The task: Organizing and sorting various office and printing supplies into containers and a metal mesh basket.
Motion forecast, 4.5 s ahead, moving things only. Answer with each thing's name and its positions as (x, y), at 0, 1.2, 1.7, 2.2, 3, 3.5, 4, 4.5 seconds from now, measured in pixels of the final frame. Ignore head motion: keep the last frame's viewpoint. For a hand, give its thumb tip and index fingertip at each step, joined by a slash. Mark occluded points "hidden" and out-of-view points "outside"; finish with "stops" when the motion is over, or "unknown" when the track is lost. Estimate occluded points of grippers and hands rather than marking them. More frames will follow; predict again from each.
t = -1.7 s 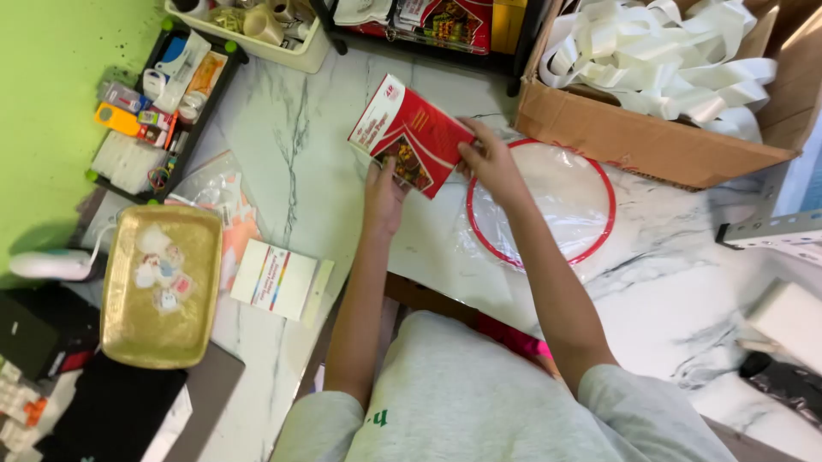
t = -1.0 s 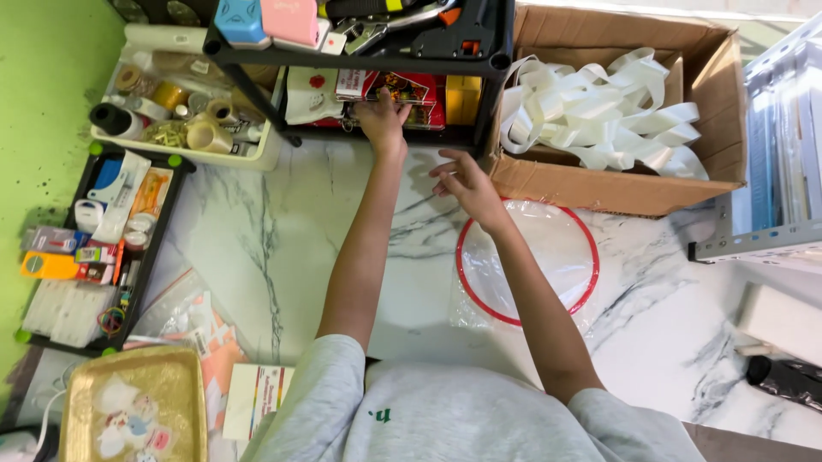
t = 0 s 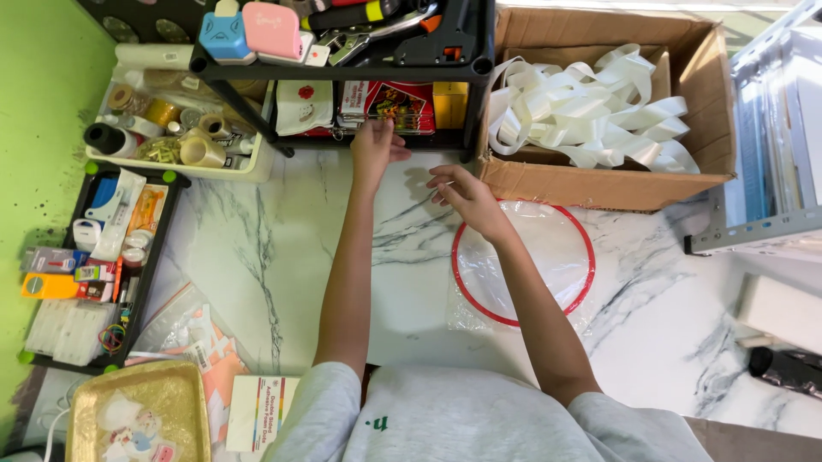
bunch of white paper strips: (584, 113) (588, 85) (608, 93) (516, 96) stops
red-rimmed white disc in plastic wrap: (524, 262) (524, 262) (524, 262) (524, 262) (526, 246) (570, 264) (627, 276) (618, 281)
left hand: (389, 120)/(392, 128) (567, 85)/(577, 50) (580, 126)/(585, 70) (556, 212)/(556, 188) (478, 264)/(457, 244) (490, 262)/(490, 257) (537, 252)/(542, 242) (548, 226)/(554, 218)
right hand: (440, 185)/(433, 171) (601, 82)/(601, 50) (607, 151)/(640, 86) (608, 240)/(630, 199) (590, 267)/(607, 240) (636, 285)/(669, 249) (705, 310)/(697, 303) (704, 308)/(705, 296)

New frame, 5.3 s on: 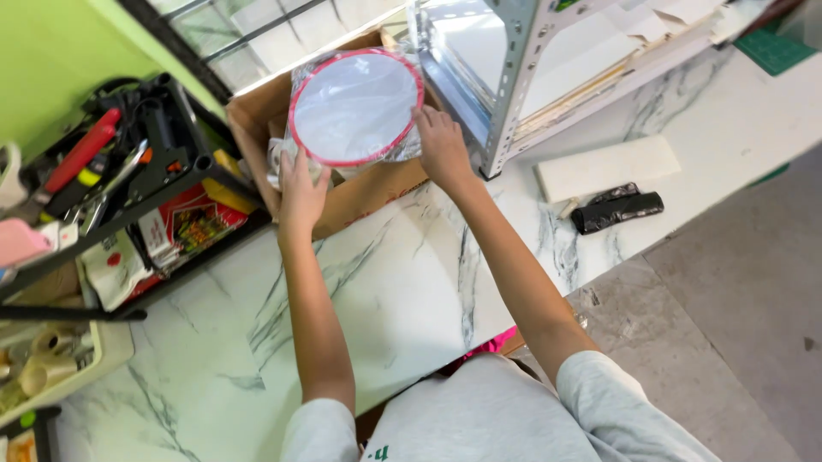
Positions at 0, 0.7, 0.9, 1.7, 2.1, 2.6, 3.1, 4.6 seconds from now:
black plastic bag roll: (616, 209) (616, 209) (616, 209) (597, 202) (598, 190) (583, 162) (579, 174) outside
left hand: (329, 169)/(297, 141) (483, 219)/(487, 201) (536, 230)/(541, 216) (553, 226)/(546, 204) (554, 226)/(548, 215) (551, 226)/(550, 207) (562, 220)/(548, 203) outside
right hand: (427, 134)/(417, 106) (495, 227)/(493, 190) (555, 236)/(560, 207) (606, 220)/(614, 194) (606, 214)/(612, 185) (590, 184)/(595, 153) (588, 211)/(594, 164) outside/(808, 106)

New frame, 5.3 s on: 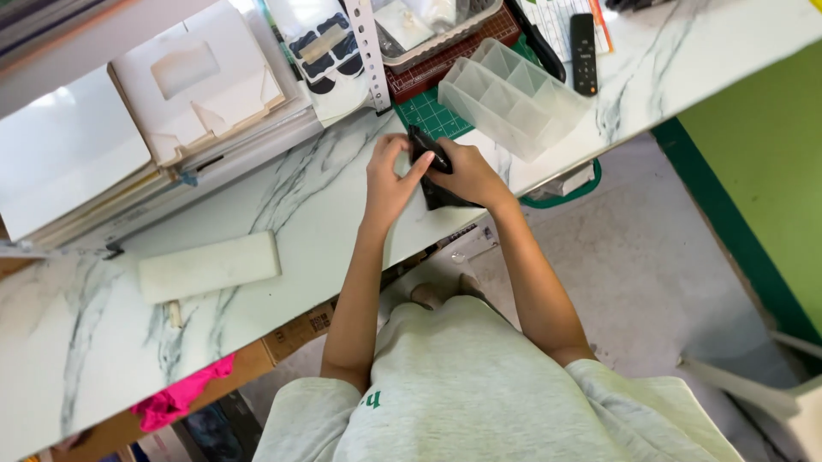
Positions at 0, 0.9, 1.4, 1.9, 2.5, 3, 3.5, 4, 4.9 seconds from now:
black plastic bag roll: (434, 164) (418, 189) (409, 173) (386, 140) (388, 183) (391, 180) (379, 180) (372, 175) (364, 168)
left hand: (429, 156)/(409, 150) (376, 171)/(358, 159) (370, 177)/(362, 166) (352, 162)/(341, 147) (386, 240)/(383, 223) (400, 234)/(380, 214) (377, 217)/(366, 202) (376, 215)/(363, 201) (373, 200)/(360, 197)
right hand: (428, 174)/(435, 151) (440, 178)/(426, 161) (428, 122)/(413, 106) (426, 104)/(412, 91) (451, 197)/(441, 190) (449, 196)/(446, 191) (421, 178)/(417, 170) (403, 184)/(395, 174) (382, 180)/(376, 164)

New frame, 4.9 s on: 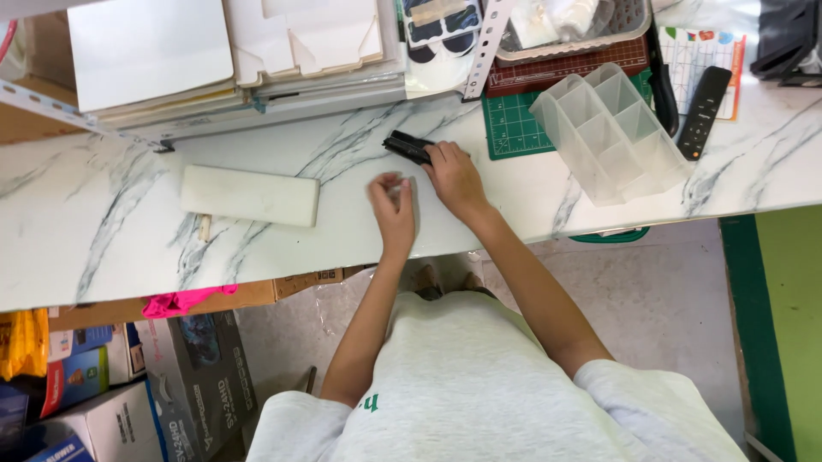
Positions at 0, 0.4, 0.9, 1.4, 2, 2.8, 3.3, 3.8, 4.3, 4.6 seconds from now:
black plastic bag roll: (411, 148) (442, 148) (481, 173) (497, 197) (509, 213) (541, 204) (524, 182) (516, 170) (537, 159) (537, 159)
left hand: (407, 181)/(396, 173) (439, 157)/(445, 151) (488, 164)/(489, 159) (477, 140)/(486, 158) (469, 152)/(482, 169) (504, 174)/(501, 168) (487, 161)/(483, 157) (478, 152)/(478, 149) (645, 44)/(646, 37) outside
right hand: (424, 167)/(424, 148) (450, 173)/(460, 157) (498, 185)/(524, 155) (511, 197)/(507, 209) (518, 211)/(521, 223) (562, 210)/(562, 203) (552, 178)/(548, 171) (541, 169)/(542, 150) (673, 49)/(673, 31) outside

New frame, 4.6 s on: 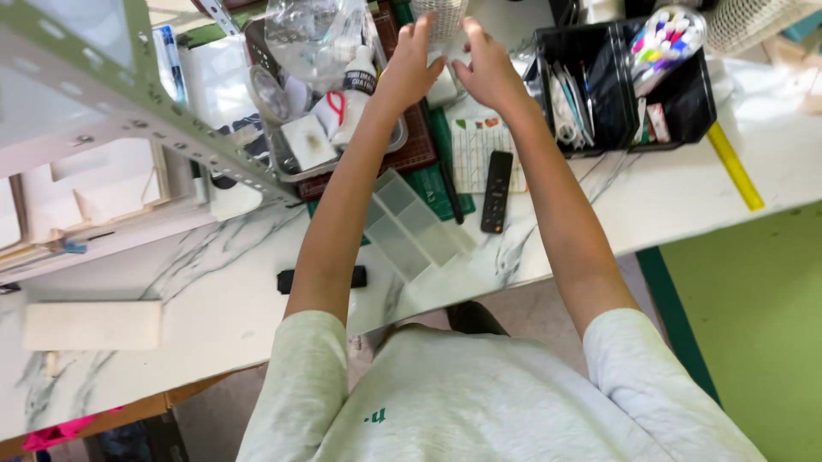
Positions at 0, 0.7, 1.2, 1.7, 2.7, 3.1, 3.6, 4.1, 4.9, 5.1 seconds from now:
loose black plastic bag roll: hidden outside (427, 14) (452, 11) (491, 49) (425, 109) (287, 226) (233, 276) (206, 299) (209, 300)
white mesh basket: (441, 21) outside (436, 23) (441, 56) (473, 79) stops
left hand: (445, 60)/(432, 8) (418, 51)/(410, 38) (425, 80)/(417, 72) (437, 94)/(423, 83) (459, 99)/(445, 68) (396, 123)/(390, 99) (235, 246)/(245, 245) (180, 351)/(197, 351) (168, 370)/(132, 354) (207, 327)/(204, 315)
right hand: (452, 65)/(457, 27) (449, 30)/outside (435, 42)/(447, 7) (461, 18)/outside (507, 61)/(510, 36) (442, 116)/(443, 87) (322, 215)/(315, 188) (278, 209)/(295, 182) (238, 312)/(234, 304) (214, 314)/(217, 308)

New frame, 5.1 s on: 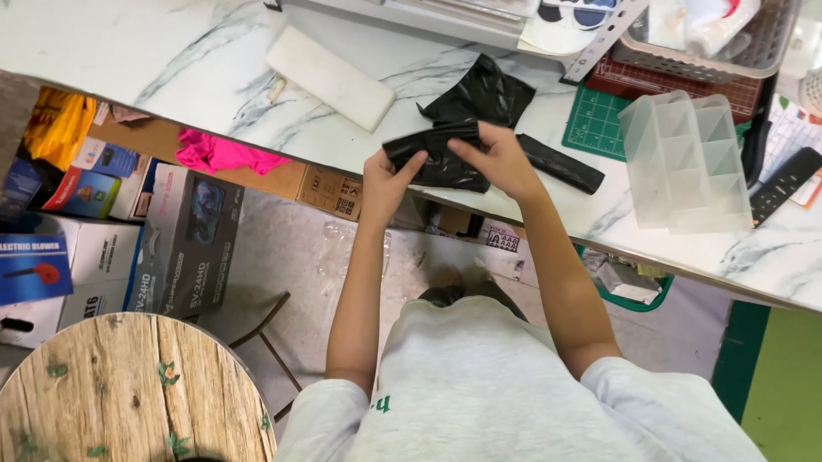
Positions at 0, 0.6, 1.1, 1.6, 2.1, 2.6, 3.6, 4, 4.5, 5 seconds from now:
loose black plastic bag roll: (456, 131) (527, 70) (470, 100) (420, 136) (433, 158) (444, 162) (432, 135) (458, 151) (444, 140) (442, 142)
left hand: (422, 156)/(419, 144) (426, 118)/(428, 105) (318, 89)/(322, 80) (369, 144)/(376, 123) (408, 157)/(373, 121) (400, 136)/(390, 130) (370, 99)/(369, 96) (426, 111)/(423, 103) (385, 131)/(397, 113) (423, 121)/(421, 129)
right hand: (452, 147)/(449, 144) (635, 17)/(620, 1) (653, 65)/(617, 96) (514, 150)/(512, 152) (537, 189)/(525, 193) (540, 222)/(527, 205) (496, 143)/(488, 109) (457, 122)/(452, 106) (474, 86)/(468, 87) (480, 55)/(492, 43)

